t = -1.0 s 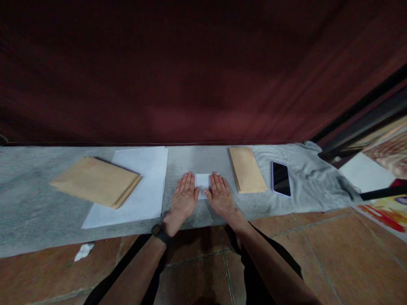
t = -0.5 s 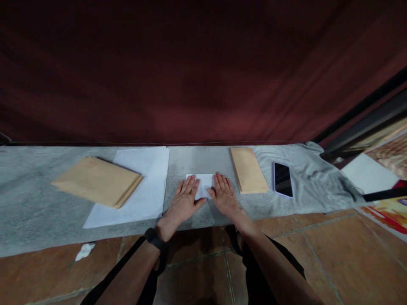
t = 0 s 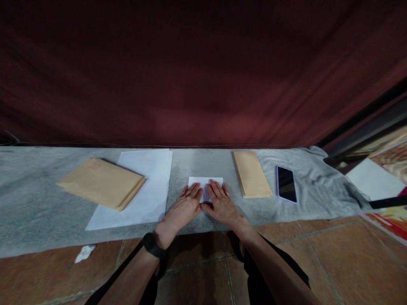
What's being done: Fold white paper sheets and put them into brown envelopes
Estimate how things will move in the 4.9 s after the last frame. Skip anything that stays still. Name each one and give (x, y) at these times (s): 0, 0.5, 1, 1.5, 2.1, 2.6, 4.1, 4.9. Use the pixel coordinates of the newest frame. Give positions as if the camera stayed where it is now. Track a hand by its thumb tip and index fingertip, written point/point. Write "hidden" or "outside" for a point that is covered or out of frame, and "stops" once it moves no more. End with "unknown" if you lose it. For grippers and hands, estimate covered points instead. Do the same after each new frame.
folded white paper sheet: (205, 190) (207, 188) (208, 192) (208, 191) (208, 192) (208, 191) (203, 197) (205, 198)
left hand: (197, 204)/(203, 191) (193, 181)/(192, 181) (194, 194)/(192, 176) (193, 192)/(194, 181) (207, 198)/(199, 182) (202, 199)/(195, 183) (190, 188)/(193, 179) (202, 206)/(197, 189)
right hand: (203, 205)/(207, 186) (220, 183)/(218, 185) (224, 183)/(227, 172) (203, 200)/(203, 186) (213, 195)/(217, 181) (216, 193)/(222, 179) (213, 207)/(206, 207) (208, 204)/(210, 187)

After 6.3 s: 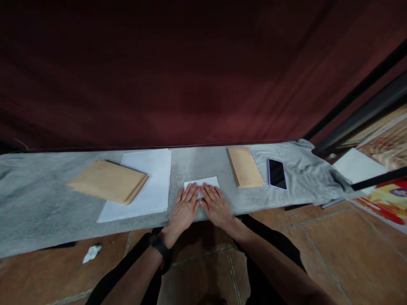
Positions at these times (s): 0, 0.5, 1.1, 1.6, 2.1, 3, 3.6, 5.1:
left hand: (199, 201)/(201, 188) (197, 204)/(200, 194) (189, 208)/(200, 196) (184, 202)/(196, 187) (201, 207)/(200, 194) (206, 193)/(201, 180) (204, 194)/(199, 181) (196, 201)/(200, 191)
right hand: (201, 202)/(200, 189) (206, 203)/(206, 190) (205, 202)/(205, 189) (211, 193)/(204, 183) (216, 205)/(213, 191) (211, 192)/(211, 179) (208, 194)/(208, 181) (222, 198)/(215, 190)

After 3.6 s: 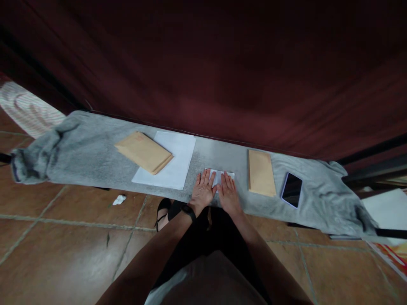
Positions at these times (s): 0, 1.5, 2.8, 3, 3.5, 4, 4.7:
left hand: (216, 186)/(214, 174) (207, 189)/(213, 182) (218, 186)/(217, 176) (222, 191)/(217, 177) (216, 190)/(211, 176) stops
right hand: (220, 188)/(222, 176) (231, 195)/(227, 186) (219, 189)/(220, 177) (221, 190)/(223, 178) (230, 193)/(233, 181) (222, 194)/(225, 182) (228, 182)/(227, 175)

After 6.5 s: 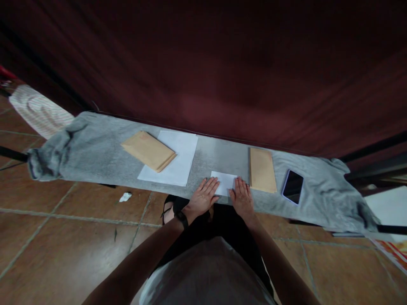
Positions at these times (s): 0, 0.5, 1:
left hand: (218, 197)/(220, 184) (215, 204)/(219, 194) (215, 204)/(218, 193)
right hand: (231, 192)/(236, 179) (215, 188)/(210, 180) (215, 184)/(218, 173)

